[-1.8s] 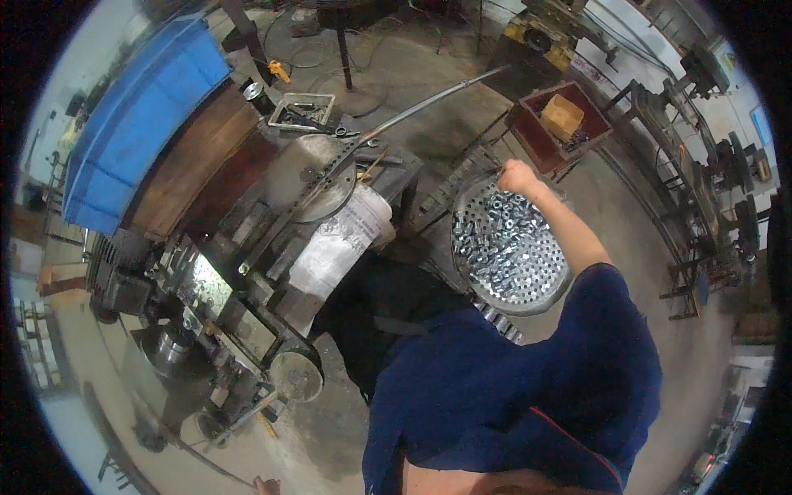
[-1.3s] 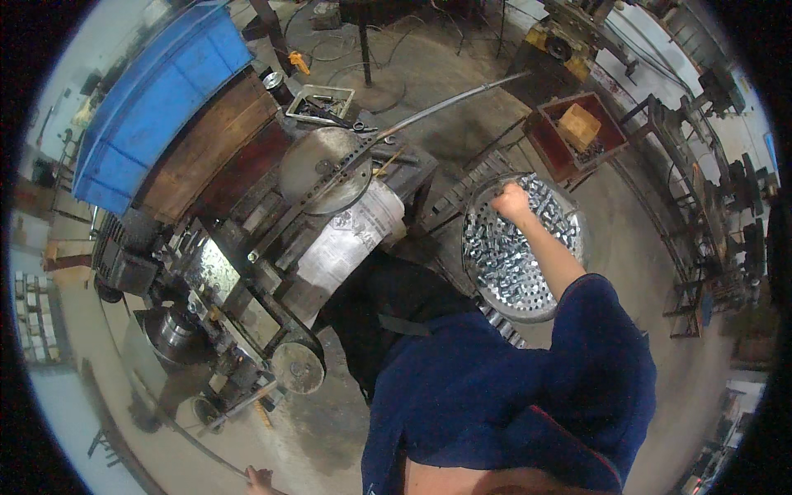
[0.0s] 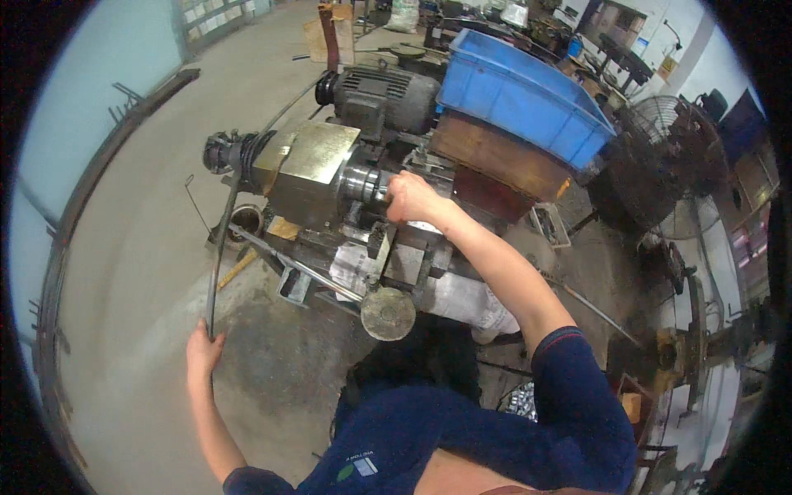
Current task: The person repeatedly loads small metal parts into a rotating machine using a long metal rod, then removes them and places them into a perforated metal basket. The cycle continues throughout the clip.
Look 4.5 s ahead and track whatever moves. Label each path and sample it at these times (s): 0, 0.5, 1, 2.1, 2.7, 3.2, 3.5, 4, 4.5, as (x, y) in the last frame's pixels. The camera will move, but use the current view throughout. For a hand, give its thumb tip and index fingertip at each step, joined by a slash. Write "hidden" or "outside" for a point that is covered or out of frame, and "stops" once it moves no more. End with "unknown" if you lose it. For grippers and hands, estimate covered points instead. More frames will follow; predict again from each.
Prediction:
long steel clamping lever: (214, 282) (211, 285) (174, 270) (181, 277) stops
steel feed lever on a disc: (594, 309) (594, 309) (594, 309) (595, 312) (552, 361) (568, 349) (603, 308) stops
lathe carriage with tool post: (418, 229) (418, 229) (418, 229) (418, 208) (415, 203) (413, 207) (418, 207) stops
left hand: (221, 336)/(204, 321) (217, 333)/(207, 334) (156, 301)/(155, 298) (255, 243)/(257, 250) (261, 240)/(264, 249) (260, 241)/(261, 249) (261, 238)/(268, 248) (295, 287)/(285, 289) (282, 291)/(271, 286)
right hand: (399, 209)/(393, 202) (375, 196)/(376, 192) (384, 195)/(386, 190) (593, 324)/(601, 315) (541, 379)/(550, 378) (564, 364)/(574, 360) (578, 311)/(595, 298) (527, 357)/(531, 346) (531, 284)/(531, 268)

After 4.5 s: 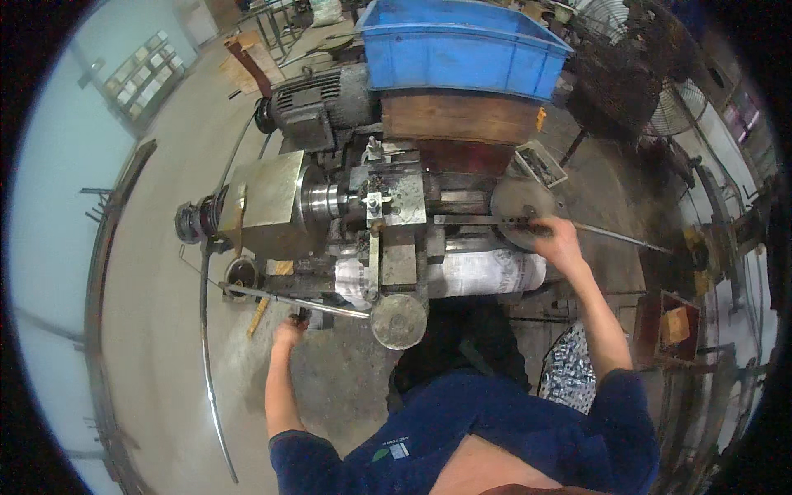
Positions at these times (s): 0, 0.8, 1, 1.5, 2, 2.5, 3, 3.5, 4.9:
long steel clamping lever: (205, 346) (195, 336) (220, 340) (226, 328) (222, 320) (212, 285) (204, 297) (216, 309) (214, 350)
small metal sleeve: (350, 199) (344, 200) (338, 202) (399, 124) hidden hidden hidden hidden hidden
small metal sleeve: hidden hidden hidden hidden hidden hidden hidden (596, 324) (365, 189)
left hand: (303, 321)/(292, 319) (200, 359)/(194, 369) (236, 368)/(229, 374) (247, 356)/(247, 354) (236, 345)/(234, 344) (233, 346)/(234, 343) (224, 344)/(225, 341) (229, 343)/(230, 342) (219, 387)/(214, 389)
right hand: (539, 240)/(534, 223) (353, 223)/(353, 212) (353, 223)/(353, 211) (418, 147)/(417, 139) (562, 143)/(558, 120) (600, 345)/(602, 344) (587, 339)/(595, 336) (592, 336)/(594, 332) (353, 203)/(359, 196)

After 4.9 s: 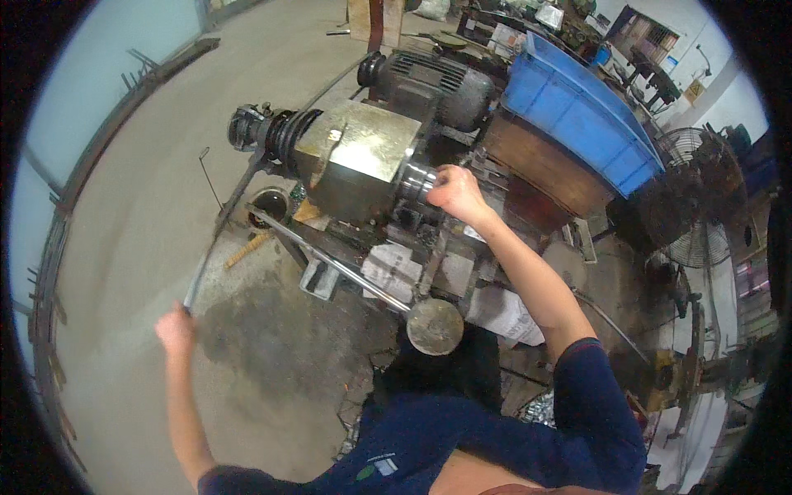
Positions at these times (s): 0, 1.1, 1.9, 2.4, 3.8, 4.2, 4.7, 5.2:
long steel clamping lever: (198, 275) (194, 263) (194, 263) (194, 263) (194, 263) (194, 263) (182, 262) (223, 269)
steel feed lever on a disc: (615, 324) (615, 324) (588, 367) (567, 374) (617, 333) stops
lathe carriage with tool post: (465, 233) (465, 233) (459, 208) (467, 211) stops
small metal sleeve: (437, 184) (419, 189) (419, 189) (419, 189) (419, 189) (419, 189) (415, 185) (408, 182)
left hand: (189, 317)/(182, 316) (290, 276)/(287, 268) (287, 227)/(290, 243) (287, 227)/(287, 246) (308, 284)/(296, 275) (256, 253)/(250, 245) (182, 288)/(173, 294) (234, 312)/(219, 312)
right hand: (431, 194)/(436, 190) (588, 335)/(589, 326) (580, 369)/(587, 365) (556, 386)/(563, 382) (556, 347)/(560, 335) (509, 237)/(507, 217) (423, 207)/(427, 198) (422, 208)/(422, 197)

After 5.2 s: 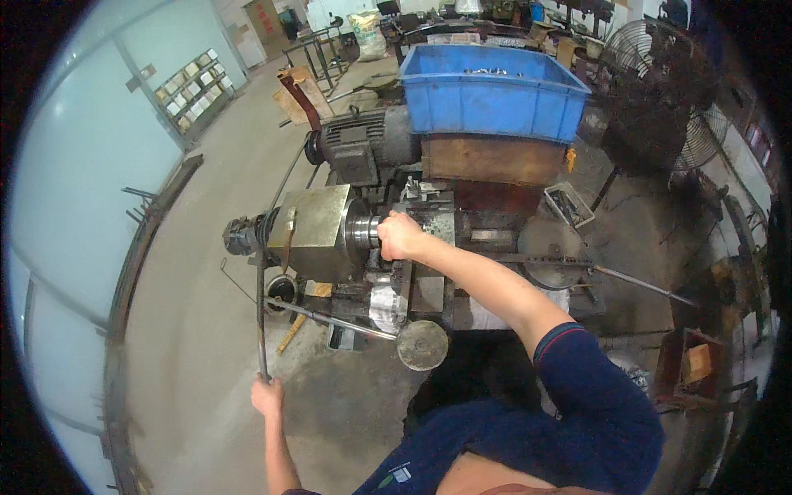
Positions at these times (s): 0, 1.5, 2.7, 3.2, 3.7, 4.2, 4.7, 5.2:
long steel clamping lever: (261, 346) (248, 297) (268, 347) (270, 351) (243, 349) (236, 351) stops
steel feed lever on a disc: (643, 285) (643, 285) (643, 285) (643, 285) (643, 285) (643, 285) (649, 284) (636, 311)
small metal sleeve: hidden hidden (535, 265) (394, 230) (399, 225) (392, 233) stops
left hand: (277, 377)/(266, 380) (260, 353)/(263, 354) (278, 359)/(276, 358) (281, 384)/(269, 381) (244, 383)/(238, 379) (252, 342)/(244, 340) (325, 337)/(321, 331) (293, 305)/(297, 315)
right hand: (392, 249)/(391, 240) (615, 388)/(618, 386) (550, 288)/(538, 275) (401, 242)/(398, 237) (396, 234)/(406, 229) (447, 249)/(444, 236) (615, 285)/(618, 274) (633, 321)/(638, 315)

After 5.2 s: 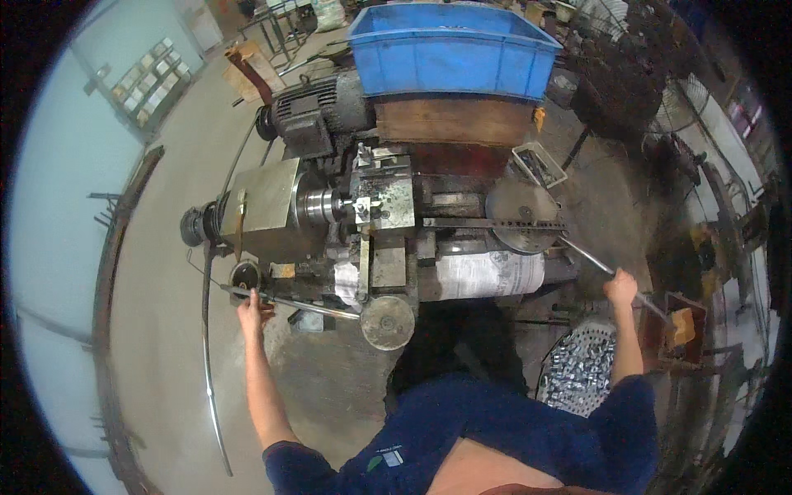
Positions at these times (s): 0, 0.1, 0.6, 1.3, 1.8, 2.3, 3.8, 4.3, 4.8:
long steel clamping lever: (205, 346) (205, 346) (205, 346) (205, 346) (205, 346) (205, 346) (225, 314) (212, 280) (209, 283)
steel feed lever on a disc: (615, 275) (604, 295) (581, 318) (624, 249) (630, 259) stops
left hand: (256, 289)/(262, 298) (265, 284)/(271, 295) (266, 283)/(273, 296) (265, 298)/(273, 301) (326, 315)/(317, 317) (294, 328)/(286, 323) (242, 346)/(241, 345) (228, 327)/(230, 330) (227, 332)/(227, 332)
right hand: (611, 285)/(617, 279) (602, 305)/(609, 300) (577, 339)/(585, 330) (588, 271)/(604, 245) (551, 318)/(553, 304) (515, 238)/(511, 218) (500, 134)/(492, 98) (581, 346)/(583, 340) (578, 344)/(582, 333)

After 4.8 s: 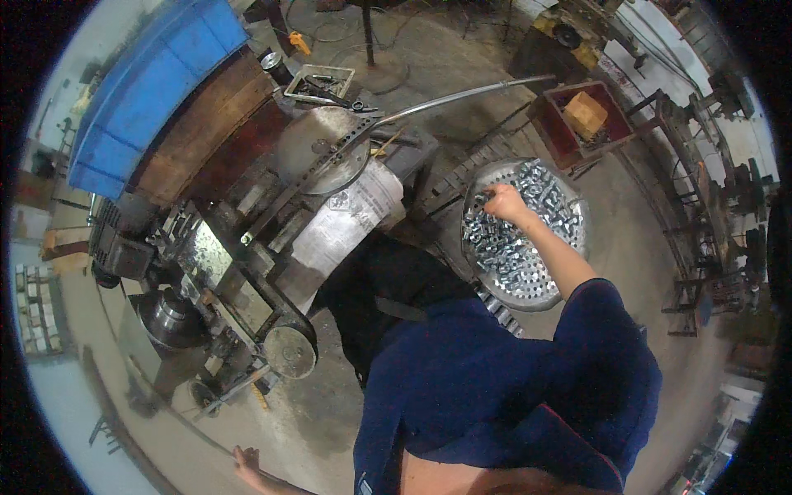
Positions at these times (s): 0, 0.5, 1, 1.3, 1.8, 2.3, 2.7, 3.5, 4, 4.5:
long steel clamping lever: (192, 428) (213, 440) (233, 441) (234, 441) (245, 443) (225, 459) (239, 465) stops
steel feed lever on a disc: (458, 95) (458, 95) (458, 95) (458, 95) (458, 95) (458, 95) (458, 95) (467, 94) (468, 183) (461, 167)
lathe carriage with tool post: (205, 252) (205, 252) (205, 252) (205, 252) (205, 252) (205, 252) (205, 252) (239, 228) (221, 246) (218, 256)
small metal sleeve: (486, 193) (479, 193) (308, 200) (178, 296) (178, 296) (179, 286) (183, 292) stops
left hand: (234, 448)/(237, 447) (238, 448)/(239, 447) (243, 444)/(243, 445) (274, 459)/(265, 465) (279, 461)/(276, 468) (250, 493)/(249, 492) (238, 443)/(234, 447) (239, 397)/(244, 394) (215, 392)/(224, 388) (215, 394)/(230, 395)
right hand: (487, 205)/(483, 191) (486, 206)/(490, 204) (344, 211)/(320, 210) (203, 296)/(194, 293) (183, 299)/(184, 287) (182, 296)/(183, 283) (212, 282)/(201, 276) (467, 105)/(466, 91) (480, 195)/(482, 182) (478, 177)/(480, 162)

